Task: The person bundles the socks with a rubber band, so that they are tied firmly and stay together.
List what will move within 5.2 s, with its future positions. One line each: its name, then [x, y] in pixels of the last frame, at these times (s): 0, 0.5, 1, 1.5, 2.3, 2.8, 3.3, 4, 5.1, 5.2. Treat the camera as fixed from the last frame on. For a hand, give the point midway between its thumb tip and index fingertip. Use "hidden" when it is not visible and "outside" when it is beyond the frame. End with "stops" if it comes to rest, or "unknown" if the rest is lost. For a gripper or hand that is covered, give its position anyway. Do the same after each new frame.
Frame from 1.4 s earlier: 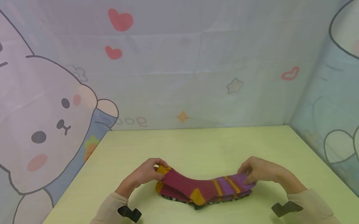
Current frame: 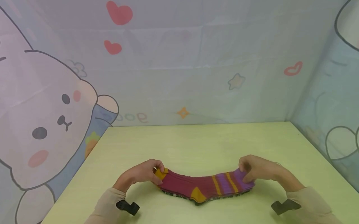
left hand: [162, 174] [160, 177] [161, 175] [162, 173] [160, 170] [161, 172] [161, 174] [187, 160] [234, 169] [236, 170]
right hand: [238, 173] [236, 174] [236, 174] [236, 175] [236, 175] [236, 175] [236, 175] [247, 160] [270, 159] [270, 159]

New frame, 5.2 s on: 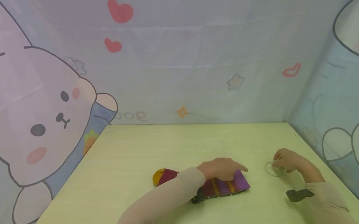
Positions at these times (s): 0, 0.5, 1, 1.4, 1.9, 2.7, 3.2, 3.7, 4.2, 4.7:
thin rubber band: [274, 169] [274, 169] [274, 169] [273, 168] [273, 169] [273, 170] [272, 163] [271, 154] [265, 151] hidden
left hand: [234, 169] [233, 178] [232, 177] [232, 178] [231, 177] [231, 177] [231, 177] [230, 176] [229, 170] [227, 167]
right hand: [267, 159] [266, 158] [267, 159] [267, 159] [270, 161] [274, 163] [267, 152] [265, 143] [259, 145] [249, 142]

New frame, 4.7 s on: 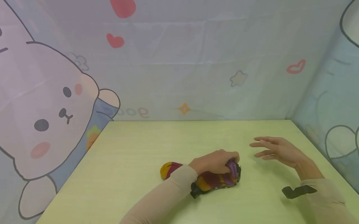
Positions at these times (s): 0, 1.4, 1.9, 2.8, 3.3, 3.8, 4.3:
thin rubber band: hidden [262, 155] [264, 149] [249, 155] [237, 163] [234, 165] [231, 167]
left hand: [229, 164] [228, 165] [228, 165] [227, 165] [227, 163] [225, 160] [220, 158]
right hand: [252, 139] [254, 150] [255, 141] [241, 151] [228, 157] [225, 157] [224, 162]

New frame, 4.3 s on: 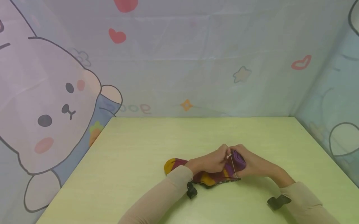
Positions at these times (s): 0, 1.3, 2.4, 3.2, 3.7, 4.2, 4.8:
thin rubber band: [233, 164] [230, 162] [236, 156] [240, 160] [239, 161] [239, 165] [239, 162]
left hand: [222, 155] [223, 157] [232, 156] [232, 160] [228, 162] [230, 164] [228, 163]
right hand: [226, 159] [228, 160] [231, 151] [229, 149] [233, 159] [234, 165] [237, 165]

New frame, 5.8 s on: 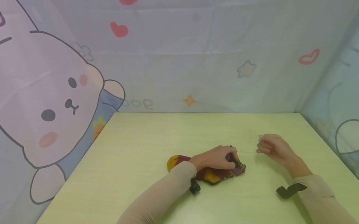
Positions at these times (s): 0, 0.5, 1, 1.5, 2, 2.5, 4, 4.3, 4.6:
thin rubber band: [260, 140] [261, 153] [254, 151] [265, 150] [256, 148] [249, 146] [240, 156] [239, 157] [238, 158]
left hand: [230, 161] [230, 161] [230, 159] [230, 160] [231, 154] [232, 151] [230, 164] [229, 168] [229, 168]
right hand: [260, 140] [245, 146] [240, 146] [244, 140] [239, 143] [238, 144] [233, 155] stops

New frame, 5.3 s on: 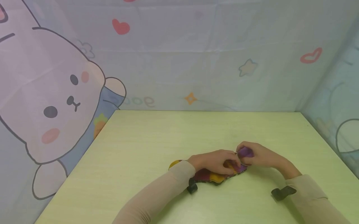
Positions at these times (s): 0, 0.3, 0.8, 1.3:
stack of socks, maroon with purple and yellow stripes: [214, 174] [215, 173] [216, 161] [217, 160]
left hand: [232, 167] [231, 169] [226, 163] [212, 155]
right hand: [233, 154] [236, 150] [241, 153] [243, 153]

